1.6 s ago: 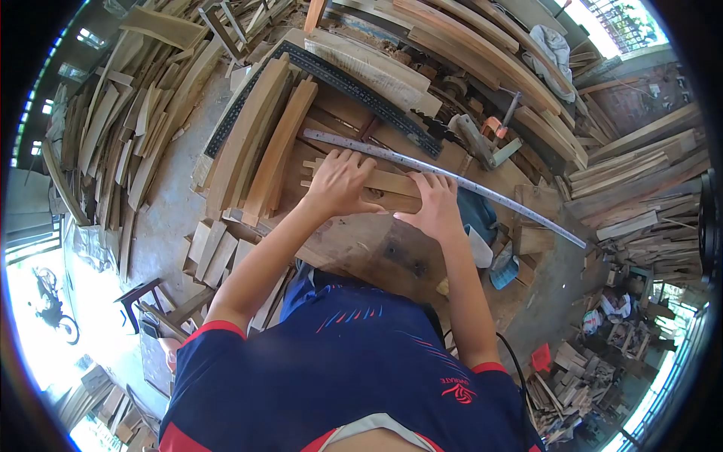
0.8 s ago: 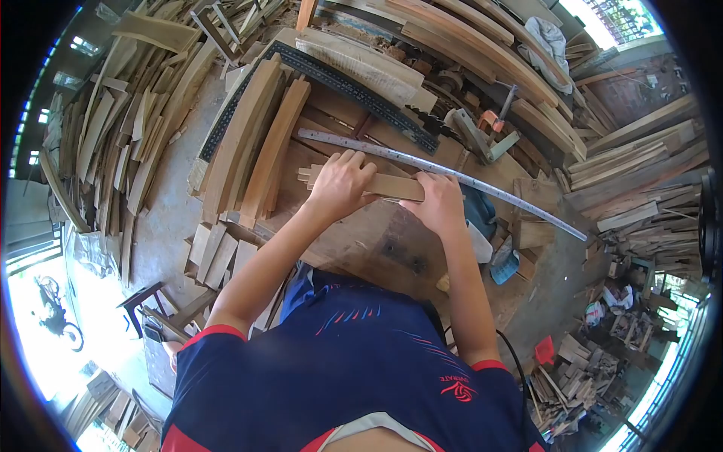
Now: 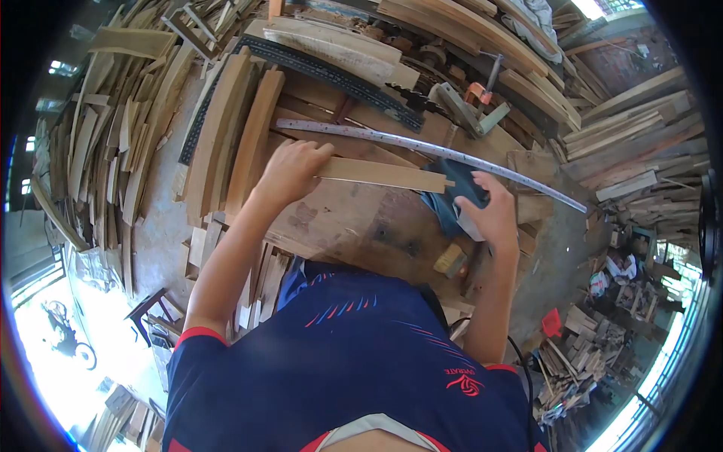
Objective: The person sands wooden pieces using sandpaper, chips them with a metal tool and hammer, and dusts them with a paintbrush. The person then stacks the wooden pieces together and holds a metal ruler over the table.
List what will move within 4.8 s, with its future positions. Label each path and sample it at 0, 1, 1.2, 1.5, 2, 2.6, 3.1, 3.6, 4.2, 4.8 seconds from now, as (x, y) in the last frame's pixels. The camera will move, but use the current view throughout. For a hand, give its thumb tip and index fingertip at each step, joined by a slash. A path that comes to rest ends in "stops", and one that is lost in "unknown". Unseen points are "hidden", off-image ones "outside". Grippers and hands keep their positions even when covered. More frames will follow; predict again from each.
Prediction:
bundle of short wooden pieces: (364, 173) (369, 175) (369, 175) (369, 175) (368, 183) (355, 211) (357, 208) (357, 209) (359, 208) (354, 205)
paintbrush with orange handle: (454, 264) (454, 264) (457, 266) (451, 261) (449, 258) (448, 255) (457, 234) (470, 204) (448, 239) (428, 229)
left hand: (315, 177)/(323, 157) (352, 224)/(354, 210) (365, 193)/(367, 156) (357, 193)/(353, 154) (370, 181)/(346, 177) (354, 241)/(353, 196) (356, 235)/(366, 183) (342, 236)/(335, 180) (340, 236)/(336, 179) (320, 234)/(281, 180)
right hand: (461, 199)/(477, 175) (466, 269)/(478, 255) (461, 277)/(469, 267) (457, 278)/(465, 270) (455, 271)/(467, 265) (452, 269)/(464, 262) (453, 254)/(461, 242) (491, 221)/(496, 214) (477, 209)/(475, 210) (421, 231)/(437, 203)

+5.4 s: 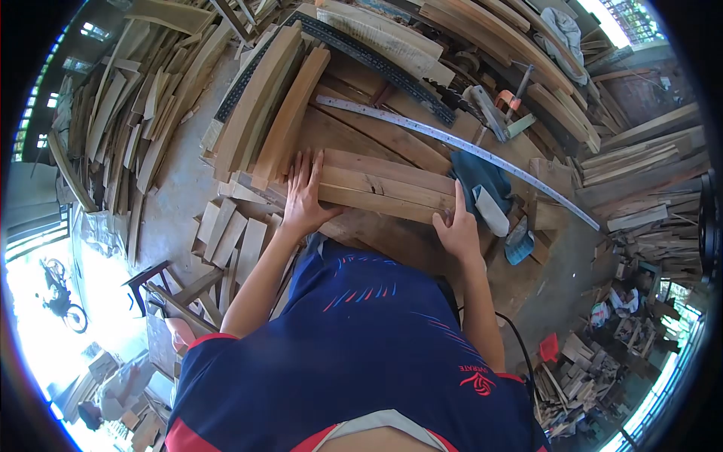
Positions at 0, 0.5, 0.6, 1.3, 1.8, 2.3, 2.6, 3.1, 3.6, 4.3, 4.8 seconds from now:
paintbrush with orange handle: hidden hidden hidden hidden hidden (482, 213) (469, 199) (462, 209) (457, 219) (464, 186) (458, 201)
right hand: (440, 216)/(462, 180) (433, 204)/(459, 176) (433, 204)/(459, 173) (436, 197)/(453, 174) (441, 195)/(456, 176) (499, 185)/(494, 180) (487, 179)/(483, 180) (480, 186)/(476, 199) (480, 188)/(475, 200) (490, 177)/(480, 189) (469, 178)/(469, 194)

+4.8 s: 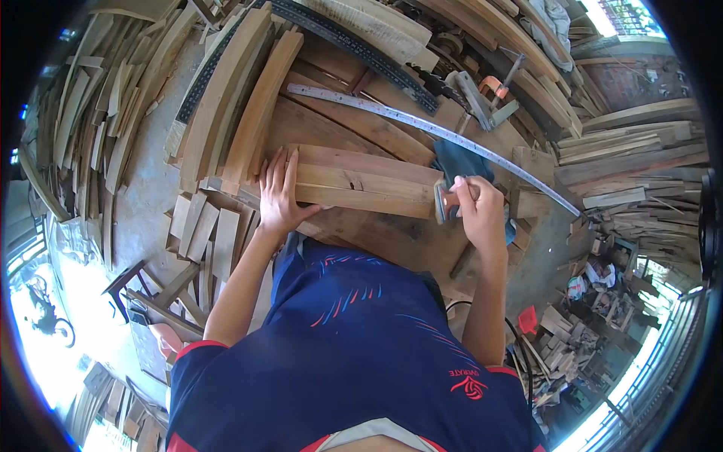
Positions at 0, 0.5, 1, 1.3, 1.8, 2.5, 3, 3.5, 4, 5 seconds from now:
paintbrush with orange handle: (446, 201) (429, 210) (418, 205) (422, 182) (424, 163) (374, 222) (407, 173) (367, 195) (353, 191) (314, 177)
right hand: (459, 179)/(457, 193) (436, 194)/(437, 201) (422, 218)/(416, 207) (430, 189)/(427, 173) (419, 186)/(422, 172) (396, 203)/(394, 190) (417, 184)/(421, 174) (363, 220)/(369, 210) (365, 191)/(366, 165) (364, 205)/(377, 153)

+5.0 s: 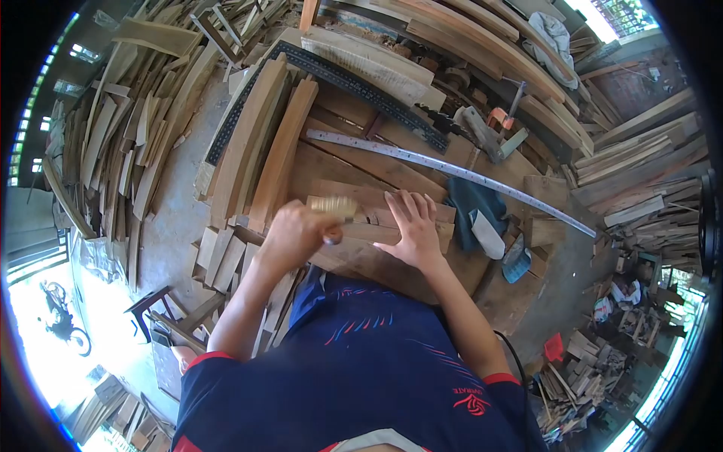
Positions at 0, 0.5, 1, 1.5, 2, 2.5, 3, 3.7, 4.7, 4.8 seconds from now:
paintbrush with orange handle: (332, 218) (322, 185) (312, 217) (339, 232) (343, 251) (353, 256) (332, 219) (333, 244) (292, 211) (292, 188)
left hand: (330, 231)/(335, 224) (321, 189)/(330, 178) (310, 215)/(308, 211) (338, 232)/(344, 224) (330, 245)/(340, 239) (345, 253)/(345, 253) (322, 235)/(335, 224) (327, 251)/(334, 240) (293, 195)/(287, 199) (298, 178)/(296, 178)

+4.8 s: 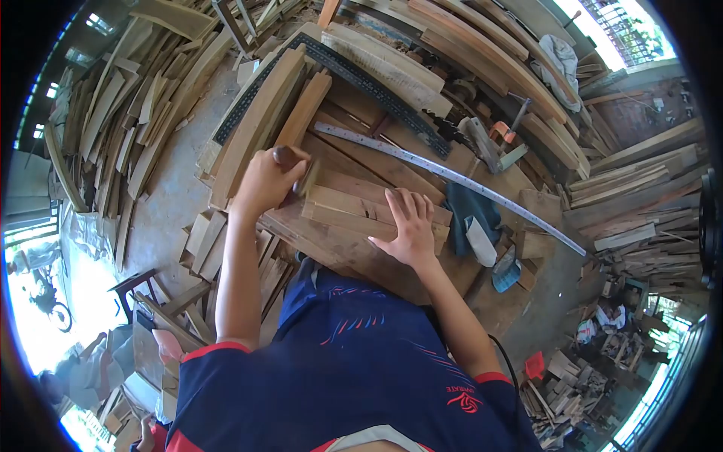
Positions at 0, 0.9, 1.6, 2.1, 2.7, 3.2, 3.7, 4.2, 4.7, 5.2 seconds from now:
bundle of short wooden pieces: (376, 211) (377, 214) (375, 211) (381, 216) (382, 211) (380, 208) (381, 210) (407, 179) (455, 185) (424, 202)
paintbrush with orange handle: (298, 174) (308, 187) (310, 174) (309, 194) (339, 173) (372, 235) (353, 184) (330, 159) (449, 217) (420, 103)
left hand: (305, 165)/(302, 166) (311, 185)/(310, 181) (315, 166)/(315, 161) (315, 193)/(315, 188) (337, 184)/(343, 173) (365, 242)/(380, 233) (349, 210)/(363, 195) (328, 192)/(333, 176) (435, 246)/(459, 232) (413, 129)/(428, 110)
right hand: (376, 237)/(390, 192) (376, 238)/(389, 193) (374, 238)/(388, 191) (376, 237)/(391, 191) (376, 233)/(394, 188) (377, 232)/(395, 186) (376, 232)/(398, 180) (403, 228)/(431, 184) (487, 212)/(445, 188) (460, 213)/(405, 197)

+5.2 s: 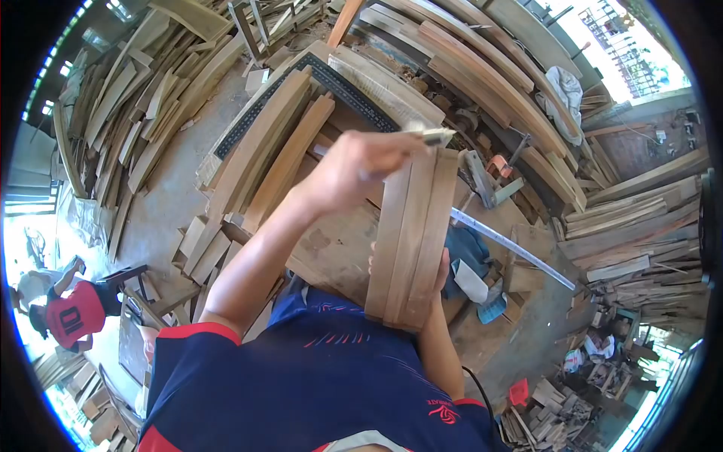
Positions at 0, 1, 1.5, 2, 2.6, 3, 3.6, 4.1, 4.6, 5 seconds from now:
bundle of short wooden pieces: (413, 235) (462, 238) (420, 226) (325, 162) (282, 139) (285, 140) (280, 135) stops
paintbrush with orange handle: (416, 142) (365, 245) (361, 235) stops
left hand: (405, 169)/(422, 150) (352, 276)/(375, 256) (383, 275)/(366, 212) (303, 240)/(291, 182) (269, 209)/(253, 157) (270, 210)/(251, 157) (268, 174)/(240, 131) (254, 166)/(237, 150) (256, 163)/(239, 143) (257, 167)/(242, 140)
right hand: (448, 248)/(396, 229) (494, 252)/(457, 221) (449, 231)/(423, 214) (306, 173)/(315, 157) (270, 150)/(288, 145) (272, 147)/(299, 137) (268, 138)/(303, 134) (278, 143)/(302, 130) (270, 158)/(302, 134) (283, 154)/(302, 134)

